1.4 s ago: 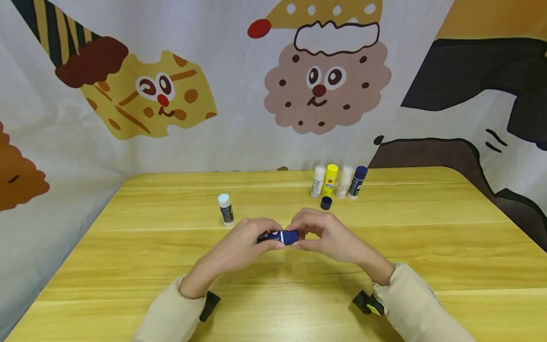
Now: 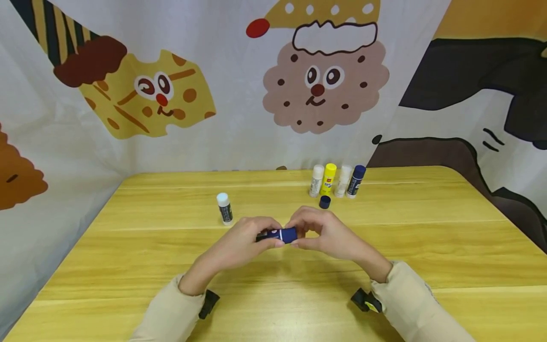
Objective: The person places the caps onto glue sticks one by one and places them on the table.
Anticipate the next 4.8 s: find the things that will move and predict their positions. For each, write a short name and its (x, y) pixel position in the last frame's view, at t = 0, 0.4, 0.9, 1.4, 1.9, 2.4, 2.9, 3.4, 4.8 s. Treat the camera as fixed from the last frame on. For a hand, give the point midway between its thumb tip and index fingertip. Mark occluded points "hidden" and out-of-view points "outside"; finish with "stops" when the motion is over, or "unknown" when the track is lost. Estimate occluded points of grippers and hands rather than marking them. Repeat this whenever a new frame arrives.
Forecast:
navy blue glue stick: (272, 235) (271, 235) (272, 234) (276, 235) (287, 232) (298, 228) (317, 225) (331, 217) (364, 199)
navy blue glue stick cap: (290, 235) (289, 233) (290, 232) (294, 230) (304, 224) (317, 219) (330, 214) (342, 205) (373, 187)
left hand: (285, 240) (284, 239) (286, 238) (283, 236) (278, 232) (270, 230) (262, 230) (253, 228) (232, 220)
right hand: (291, 239) (291, 238) (291, 237) (295, 235) (307, 230) (319, 223) (330, 217) (342, 208) (371, 187)

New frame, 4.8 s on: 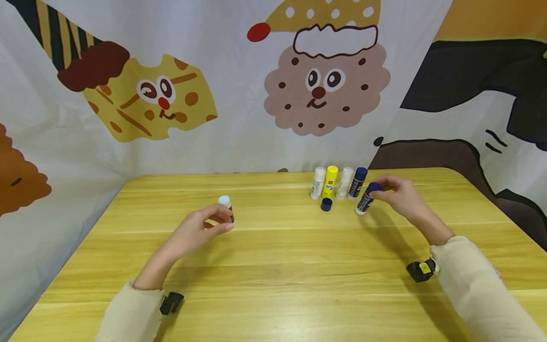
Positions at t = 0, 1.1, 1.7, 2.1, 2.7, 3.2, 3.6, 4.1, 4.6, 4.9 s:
navy blue glue stick: (366, 201) (371, 193) (371, 191) (370, 189) stops
navy blue glue stick cap: (374, 189) (378, 181) (377, 178) (376, 175) stops
left hand: (234, 222) (223, 218) (221, 219) (220, 219) (218, 218) (218, 215) (221, 210) (224, 208) stops
right hand: (373, 189) (378, 181) (377, 177) (377, 174) (376, 173) (379, 174) (385, 180) (381, 189) (364, 197) (353, 201)

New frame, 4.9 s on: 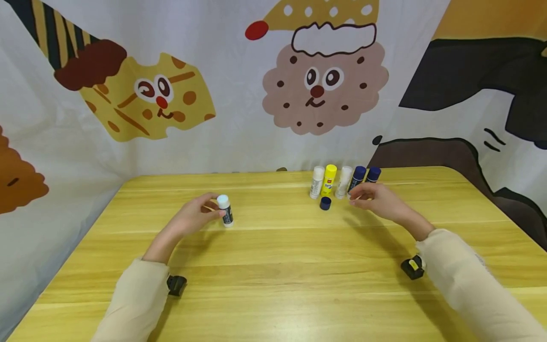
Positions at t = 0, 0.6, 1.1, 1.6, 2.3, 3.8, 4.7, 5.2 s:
navy blue glue stick: (226, 211) (226, 211) (226, 211) (226, 212) (225, 213) (234, 216) (250, 220) (258, 225)
navy blue glue stick cap: (325, 203) (325, 203) (325, 204) (325, 204) (326, 206) (315, 206) (305, 215) (300, 222)
left hand: (224, 205) (227, 204) (227, 205) (227, 206) (227, 209) (241, 214) (257, 224) (266, 229)
right hand: (352, 200) (337, 201) (331, 202) (327, 204) (327, 206) (315, 209) (303, 218) (298, 224)

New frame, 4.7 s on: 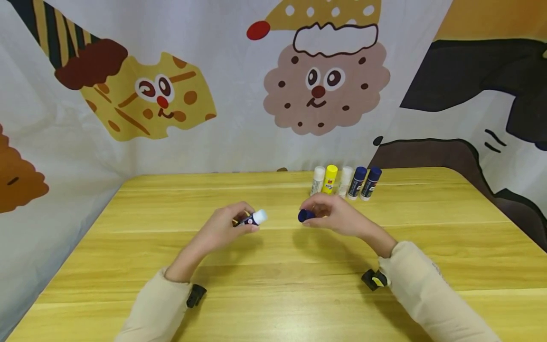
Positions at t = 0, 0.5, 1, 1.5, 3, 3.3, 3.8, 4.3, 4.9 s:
navy blue glue stick: (250, 220) (259, 226) (267, 232) (271, 235) (271, 239) stops
navy blue glue stick cap: (306, 216) (301, 222) (297, 228) (295, 234) stops
left hand: (258, 224) (267, 230) (274, 235) (278, 239) stops
right hand: (304, 218) (299, 225) (295, 231) (291, 237) stops

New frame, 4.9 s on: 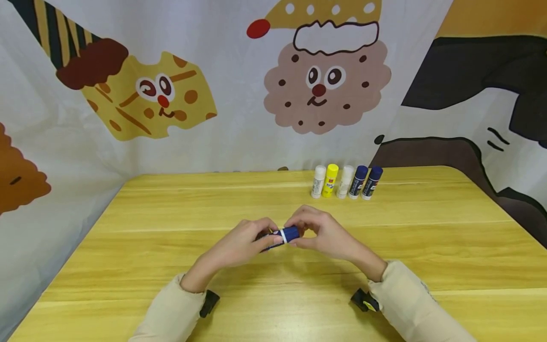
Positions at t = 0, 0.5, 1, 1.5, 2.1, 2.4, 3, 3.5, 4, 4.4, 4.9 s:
navy blue glue stick: (273, 239) (273, 241) (273, 241) (274, 240) (275, 241) (278, 246) (295, 245) (304, 242) (317, 236) (324, 231) (334, 227)
navy blue glue stick cap: (291, 233) (290, 235) (290, 235) (290, 233) (292, 235) (296, 233) (304, 230) (313, 227) (324, 221) (333, 217) (343, 212)
left hand: (281, 239) (282, 240) (282, 240) (282, 239) (284, 240) (284, 239) (280, 238) (277, 237) (272, 235) (268, 234) (261, 233)
right hand: (289, 237) (288, 239) (288, 239) (289, 237) (292, 239) (295, 238) (302, 236) (310, 233) (323, 227) (331, 221) (341, 216)

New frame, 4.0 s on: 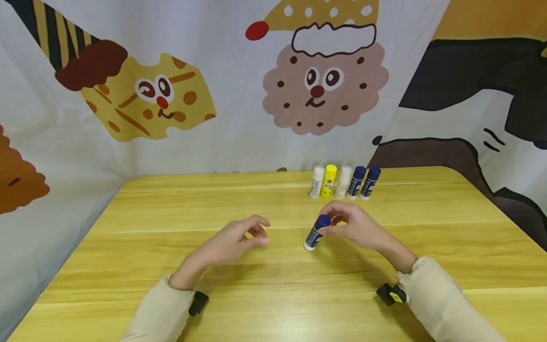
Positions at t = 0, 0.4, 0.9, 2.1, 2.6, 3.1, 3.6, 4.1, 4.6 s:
navy blue glue stick: (315, 236) (323, 231) (333, 227) (362, 211) (371, 205) (378, 200) (383, 195) (385, 190) (384, 188)
navy blue glue stick cap: (323, 221) (331, 217) (341, 212) (372, 198) (381, 192) (388, 188) (392, 182) (392, 177) (390, 174)
left hand: (271, 235) (267, 234) (261, 234) (251, 231) unknown
right hand: (321, 227) (329, 222) (340, 216) (370, 199) (379, 194) (386, 188) (390, 183) (392, 176) (389, 173)

